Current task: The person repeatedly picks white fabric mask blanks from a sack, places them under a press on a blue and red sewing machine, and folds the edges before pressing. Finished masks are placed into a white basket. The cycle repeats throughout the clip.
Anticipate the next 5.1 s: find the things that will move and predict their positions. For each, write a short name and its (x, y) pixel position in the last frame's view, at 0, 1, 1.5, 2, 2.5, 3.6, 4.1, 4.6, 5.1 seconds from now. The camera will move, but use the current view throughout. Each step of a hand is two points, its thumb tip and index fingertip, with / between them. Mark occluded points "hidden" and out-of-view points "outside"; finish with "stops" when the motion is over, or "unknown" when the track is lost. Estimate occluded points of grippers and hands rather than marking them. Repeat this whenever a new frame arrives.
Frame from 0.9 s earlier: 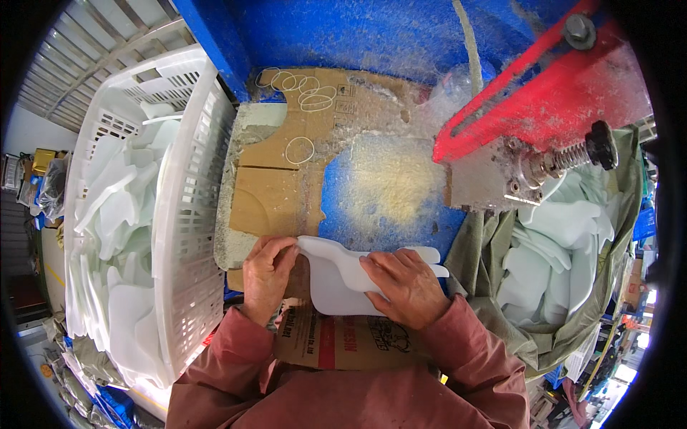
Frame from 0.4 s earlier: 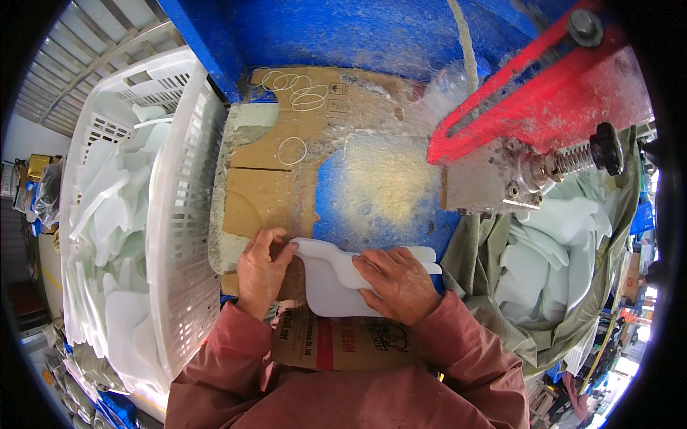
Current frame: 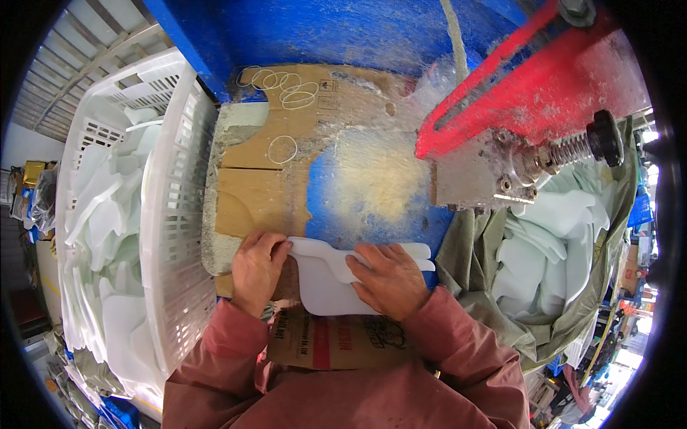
white fabric mask blank: (335, 278) (356, 279) (358, 277) (358, 276) (350, 270) (353, 265) (360, 258) (367, 254) (347, 297)
left hand: (285, 244)/(280, 239) (337, 265)/(335, 255) (337, 264)/(335, 257) (337, 262)/(336, 253) (377, 274)/(381, 254) (378, 271)/(382, 252) (381, 264)/(386, 252) (376, 246)/(374, 231) (330, 282)/(334, 260)
right hand: (360, 283)/(353, 261) (408, 267)/(404, 254) (400, 254)/(399, 245) (399, 254)/(395, 245) (417, 256)/(419, 246) (420, 242)/(426, 239) (425, 241)/(427, 235) (409, 247)/(413, 235) (387, 314)/(380, 296)

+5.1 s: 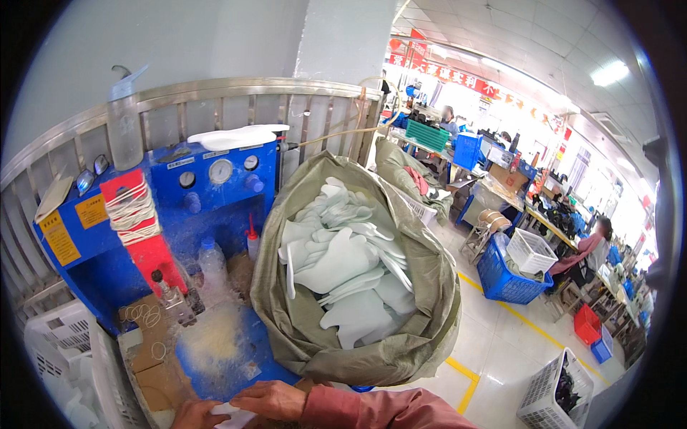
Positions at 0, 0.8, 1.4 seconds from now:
white fabric mask blank: (233, 415) (254, 417) hidden
left hand: (226, 416)/(219, 403) outside/(220, 426) unknown
right hand: (255, 410)/(233, 399) (292, 394)/(278, 379) (278, 421)/(264, 411)

